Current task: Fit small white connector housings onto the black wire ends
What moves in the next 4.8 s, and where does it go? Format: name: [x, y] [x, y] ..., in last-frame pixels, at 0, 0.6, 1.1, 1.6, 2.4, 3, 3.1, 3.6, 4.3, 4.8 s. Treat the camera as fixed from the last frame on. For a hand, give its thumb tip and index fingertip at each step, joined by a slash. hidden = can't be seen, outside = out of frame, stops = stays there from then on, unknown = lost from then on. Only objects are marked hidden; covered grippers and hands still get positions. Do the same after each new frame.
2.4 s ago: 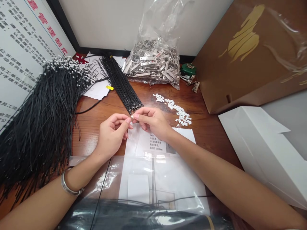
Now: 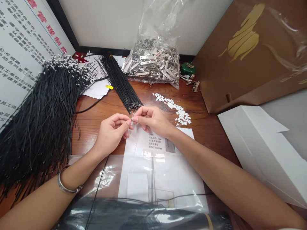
thin black wire: [106, 164] [107, 164] [107, 165] [107, 165] [107, 163] [125, 161] [125, 161] [124, 161] [110, 165] hidden
small white connector housing: [132, 119] [132, 119] [132, 122] [133, 122] [131, 117] [133, 120] [133, 120] [132, 118] [129, 98] hidden
left hand: [135, 121]/[131, 123] [132, 119]/[130, 122] [133, 121]/[131, 124] [133, 121]/[131, 123] [131, 117]/[129, 120] [133, 121]/[132, 123] [133, 121]/[132, 123] [134, 118]/[132, 121] [127, 114]/[126, 114] [56, 64]/[44, 55]
right hand: [131, 119]/[136, 120] [130, 118]/[136, 119] [130, 121]/[137, 122] [131, 121]/[136, 122] [131, 117]/[134, 120] [134, 118]/[136, 124] [134, 119]/[137, 124] [133, 117]/[134, 118] [138, 108]/[142, 109] [124, 125]/[140, 132]

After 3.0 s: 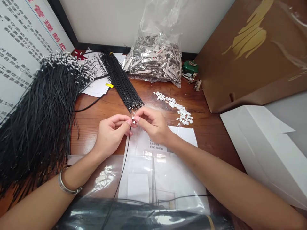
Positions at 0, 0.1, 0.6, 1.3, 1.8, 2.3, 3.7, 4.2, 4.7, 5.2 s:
thin black wire: [125, 162] [125, 162] [124, 162] [110, 166] hidden hidden hidden hidden hidden hidden
small white connector housing: [133, 119] [134, 120] [132, 118] [130, 97] hidden hidden hidden hidden hidden hidden
left hand: [133, 121]/[132, 123] [134, 121]/[132, 123] [134, 118]/[132, 121] [127, 113]/[126, 113] [54, 62]/[42, 52] [159, 97]/[157, 95] [126, 106]/[130, 97] [130, 106]/[131, 108] [131, 105]/[131, 109] [133, 102]/[131, 105]
right hand: [134, 118]/[136, 124] [134, 119]/[137, 124] [133, 117]/[134, 118] [139, 107]/[143, 109] [124, 125]/[140, 133] [131, 131]/[137, 136] [147, 101]/[141, 106] [146, 101]/[142, 104] [144, 106]/[138, 108] [142, 102]/[138, 104]

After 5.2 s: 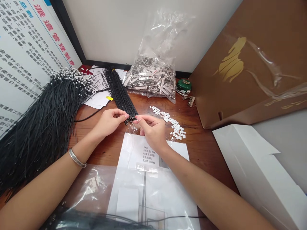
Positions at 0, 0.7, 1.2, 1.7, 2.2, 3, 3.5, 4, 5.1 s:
small white connector housing: [136, 117] [133, 115] [131, 119] [131, 119] [130, 121] [127, 123] [132, 117] [133, 119] [136, 118]
left hand: [130, 115]/[128, 118] [127, 119]/[125, 122] [125, 125]/[124, 130] [127, 127]/[131, 126] [133, 128]/[134, 133] unknown
right hand: [137, 117]/[134, 118] [136, 114]/[132, 116] [134, 116]/[131, 119] [133, 119]/[128, 120] [131, 120]/[128, 124] [129, 123]/[126, 125] [133, 118]/[132, 119] [134, 117]/[132, 118] [137, 117]/[136, 115]

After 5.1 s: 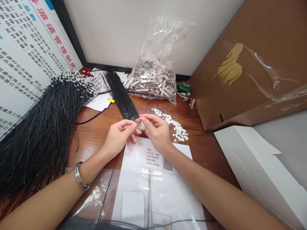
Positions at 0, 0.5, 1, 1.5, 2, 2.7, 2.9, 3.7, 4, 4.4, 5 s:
thin black wire: [112, 175] [111, 175] [113, 175] [123, 171] [122, 172] [117, 173] [115, 173] [119, 171] stops
left hand: [140, 123]/[138, 126] [142, 125]/[141, 128] [142, 127]/[141, 132] [141, 125]/[138, 130] [141, 124]/[139, 130] [140, 123]/[139, 127] [140, 124]/[139, 127] [137, 124]/[136, 127] stops
right hand: [141, 118]/[139, 117] [138, 121]/[136, 120] [139, 120]/[138, 118] [139, 119]/[138, 118] [139, 121]/[137, 119] [139, 120]/[137, 118] [139, 120]/[137, 118] [137, 121]/[135, 121] stops

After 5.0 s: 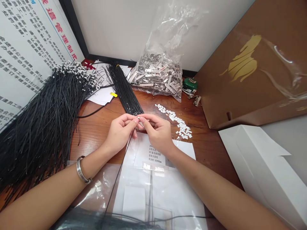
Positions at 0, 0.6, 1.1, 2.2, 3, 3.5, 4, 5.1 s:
thin black wire: [121, 166] [121, 166] [115, 168] [115, 169] [115, 169] [115, 169] [115, 167] [120, 168]
right hand: [140, 119]/[136, 118] [141, 117]/[140, 116] [142, 118]/[143, 118] [141, 119]/[143, 120] [140, 120]/[142, 122] [140, 119]/[143, 120] [139, 119]/[140, 119] [140, 120]/[137, 119]

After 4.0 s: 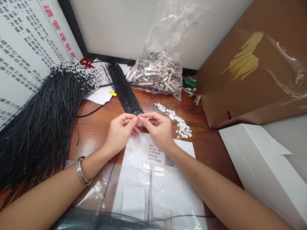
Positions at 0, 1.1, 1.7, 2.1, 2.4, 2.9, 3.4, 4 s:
thin black wire: [114, 167] [119, 168] [129, 166] hidden hidden hidden hidden hidden
small white connector housing: [139, 117] [138, 117] [157, 104] hidden hidden hidden hidden hidden
small white connector housing: hidden hidden hidden hidden hidden hidden [151, 98] [147, 108]
left hand: [140, 117]/[139, 121] [141, 118]/[140, 121] [149, 138]/[149, 142] [67, 87]/[68, 93] [109, 87]/[109, 85] [157, 104]/[156, 103] [153, 96]/[152, 100] [137, 108]/[135, 111]
right hand: [139, 118]/[139, 119] [140, 120]/[136, 119] [159, 106]/[155, 103] [140, 122]/[140, 123] [137, 127]/[136, 131] [140, 129]/[141, 135] [152, 109]/[154, 103] [148, 110]/[145, 108]

